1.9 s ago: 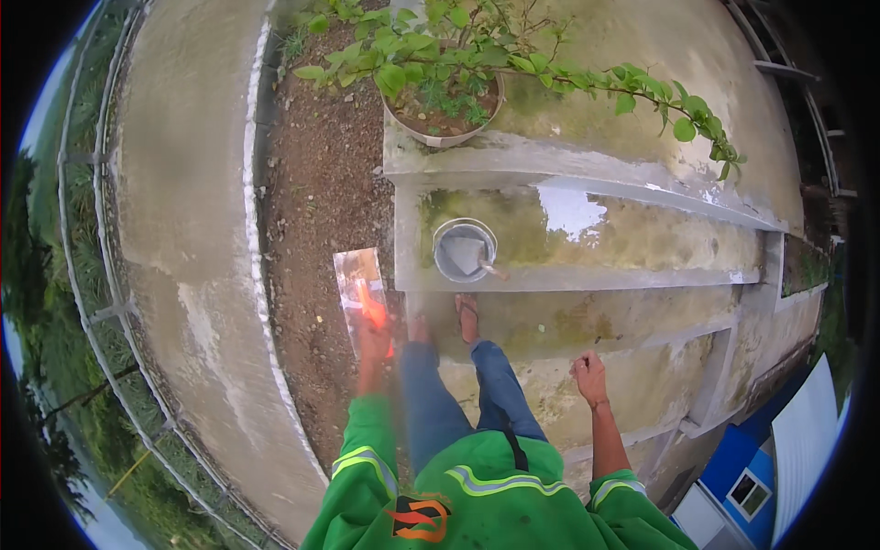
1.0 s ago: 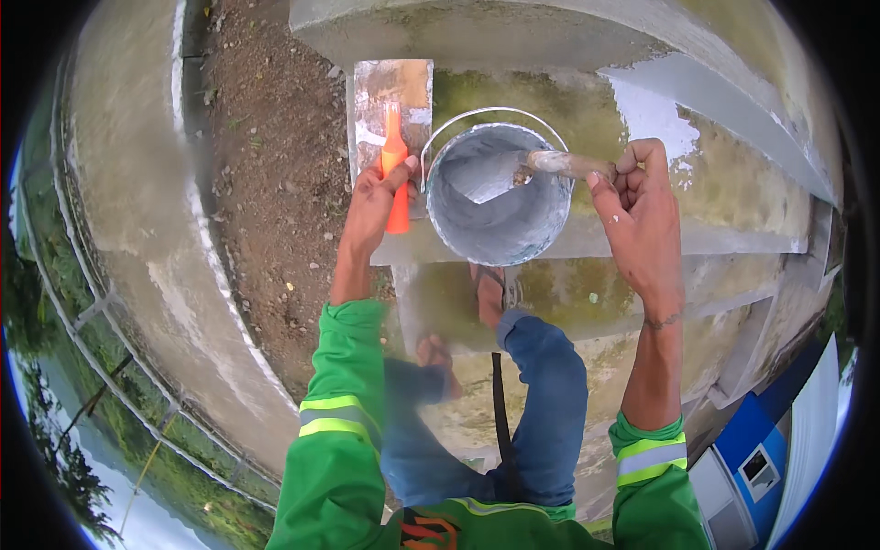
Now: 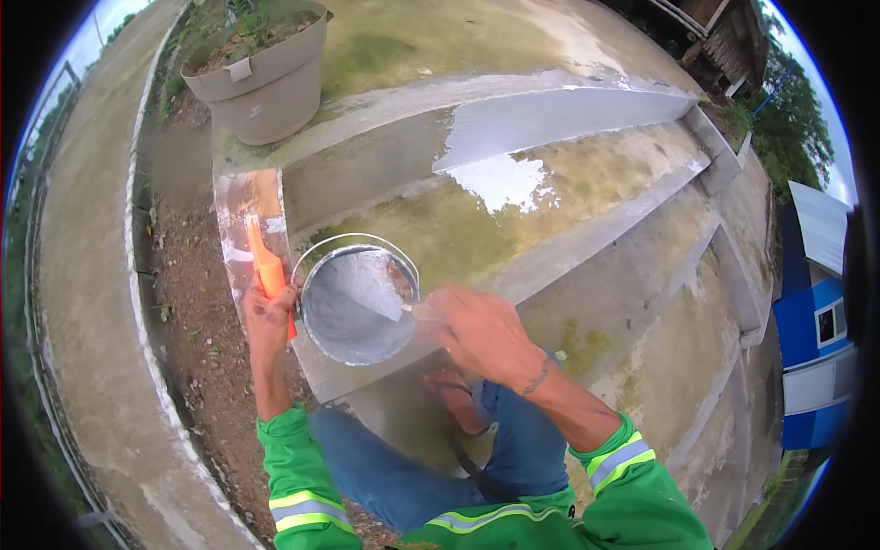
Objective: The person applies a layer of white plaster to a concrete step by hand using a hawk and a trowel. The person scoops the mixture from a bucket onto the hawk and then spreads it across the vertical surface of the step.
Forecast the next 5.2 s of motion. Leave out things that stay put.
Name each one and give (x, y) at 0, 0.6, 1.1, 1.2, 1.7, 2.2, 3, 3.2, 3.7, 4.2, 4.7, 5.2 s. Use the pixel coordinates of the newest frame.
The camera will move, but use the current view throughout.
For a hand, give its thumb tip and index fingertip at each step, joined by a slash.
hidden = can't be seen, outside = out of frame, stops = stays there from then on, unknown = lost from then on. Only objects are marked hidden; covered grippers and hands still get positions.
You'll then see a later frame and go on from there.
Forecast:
rectangular plastering float with orange handle: (257, 245) (263, 239) (256, 241) (256, 238) (246, 240) (246, 246) (260, 260) (263, 268) (280, 249) (283, 243) (282, 229) (294, 221)
pointed metal trowel: (378, 286) (373, 308) (341, 317) (353, 296) (350, 314) (338, 344) (362, 330) (371, 362) (392, 307) (380, 326) (380, 296) (396, 314)
green plaster bucket with wire handle: (357, 304) (338, 327) (327, 337) (327, 335) (324, 332) (321, 338) (332, 349) (340, 352) (349, 349) (359, 342) (357, 317) (372, 304)
left hand: (297, 284)/(290, 264) (288, 290)/(288, 270) (272, 289)/(278, 263) (271, 288)/(277, 263) (266, 287)/(271, 264) (263, 291)/(271, 266) (287, 302)/(291, 272) (300, 310)/(300, 287) (324, 296)/(316, 269) (317, 282)/(309, 257) (326, 253)/(326, 237) (355, 237)/(343, 230)
right hand: (431, 333)/(436, 312) (402, 373)/(396, 350) (397, 376)/(381, 357) (392, 369)/(379, 347) (390, 381)/(379, 365) (388, 383)/(366, 367) (418, 388)/(414, 370) (421, 417)/(413, 399) (443, 390)/(418, 354) (431, 385)/(418, 365) (427, 375)/(415, 351) (426, 379)/(421, 363)

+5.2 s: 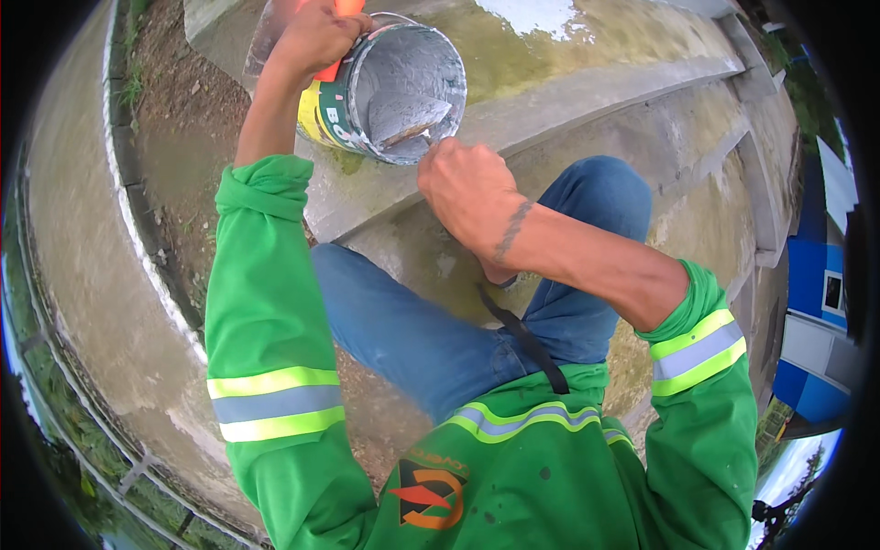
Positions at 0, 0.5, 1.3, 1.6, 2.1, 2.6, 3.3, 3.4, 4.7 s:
rectangular plastering float with orange handle: (282, 21) (306, 12) (295, 42) (294, 39) (277, 63) (298, 56) (321, 50) (315, 52) (250, 85)
pointed metal trowel: (413, 126) (416, 127) (410, 117) (399, 149) (401, 141) (413, 120) (415, 143) (398, 166) (374, 142)
green plaster bucket with wire handle: (385, 94) (391, 109) (393, 139) (394, 134) (382, 151) (394, 141) (404, 148) (405, 143) (356, 152)
left hand: (361, 26)/(345, 25) (367, 42)/(342, 27) (360, 76)/(351, 59) (363, 69)/(350, 56) (337, 104)/(333, 77) (367, 77)/(352, 48) (397, 74)/(371, 39) (393, 69)/(369, 39) (292, 108)/(299, 70)
right hand: (457, 192)/(449, 173) (459, 188)/(454, 176) (443, 199)/(437, 159) (436, 214)/(434, 191) (453, 204)/(441, 180) (446, 192)/(439, 159) (446, 213)/(440, 206) (438, 230)/(435, 225) (440, 201)/(430, 182)

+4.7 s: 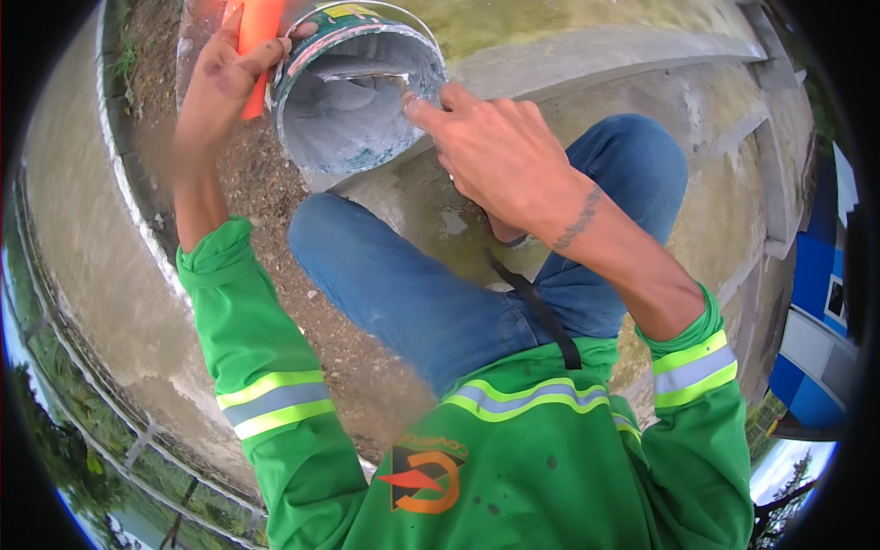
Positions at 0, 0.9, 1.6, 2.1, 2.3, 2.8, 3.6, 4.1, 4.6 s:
rectangular plastering float with orange handle: (236, 25) (241, 34) (254, 26) (260, 23) (259, 23) (261, 25) (263, 28) (249, 35) (276, 36)
pointed metal trowel: (374, 77) (384, 107) (403, 80) (409, 104) (404, 92) (416, 88) (404, 112) (407, 106) (423, 103)
green plaster bucket with wire handle: (355, 91) (359, 98) (377, 91) (382, 96) (381, 93) (385, 96) (382, 103) (377, 102) (398, 102)
left hand: (282, 45)/(293, 8) (297, 55)/(305, 15) (342, 30)/outside (341, 35)/(334, 1) (333, 38)/(332, 6) (341, 48)/(343, 15) (327, 74)/(326, 31) (307, 80)/(308, 37) (357, 61)/(351, 28)
right hand: (449, 143)/(438, 123) (470, 140)/(449, 128) (504, 136)/(463, 104) (491, 155)/(463, 127) (474, 155)/(460, 132) (461, 167)/(457, 137) (465, 170)/(446, 144) (463, 165)/(438, 139) (428, 174)/(428, 153)

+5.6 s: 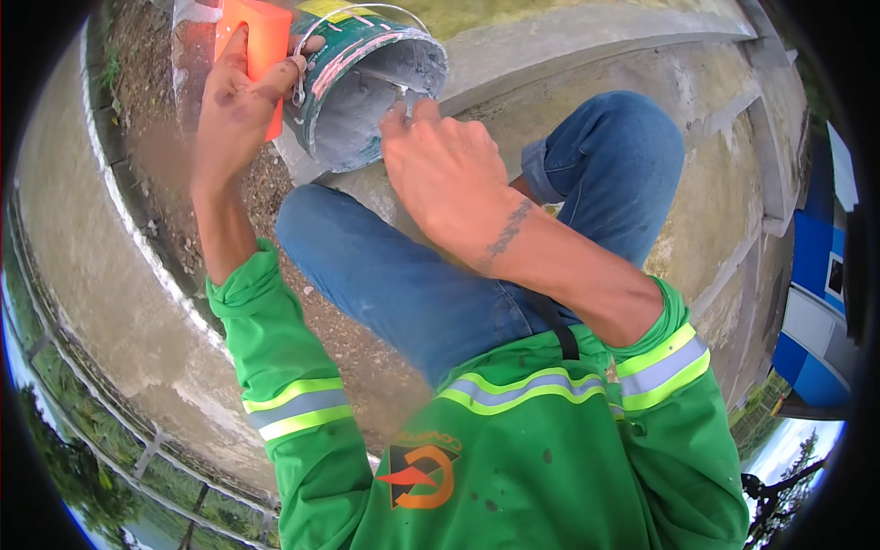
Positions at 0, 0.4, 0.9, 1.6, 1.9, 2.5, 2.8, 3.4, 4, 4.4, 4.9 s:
rectangular plastering float with orange handle: (223, 39) (253, 27) (317, 7) outside (373, 2) (349, 4) outside (162, 122) (104, 254) (256, 86) (230, 59)
pointed metal trowel: (388, 82) (431, 60) (441, 79) (462, 103) (458, 114) (431, 128) (415, 85) (363, 6) (291, 4) outside outside
green plaster bucket with wire handle: (363, 88) (380, 81) (392, 82) (369, 43) (365, 38) (376, 41) (392, 19) (237, 49) (223, 73) hidden hidden
left hand: (295, 61)/(296, 21) (332, 47)/(328, 14) (402, 20)/outside (451, 34)/outside (459, 35)/outside (448, 27)/outside outside (167, 105)/(182, 111) (108, 297)/(114, 271) (201, 216)/(212, 165) (228, 192)/(240, 120)
right hand: (412, 162)/(406, 133) (447, 117)/(443, 91) (468, 101)/(474, 85) (471, 114)/(480, 106) (470, 126)/(475, 119) (462, 133)/(461, 133) (497, 104)/(493, 106) (506, 10)/(496, 26) outside/(455, 0) outside outside

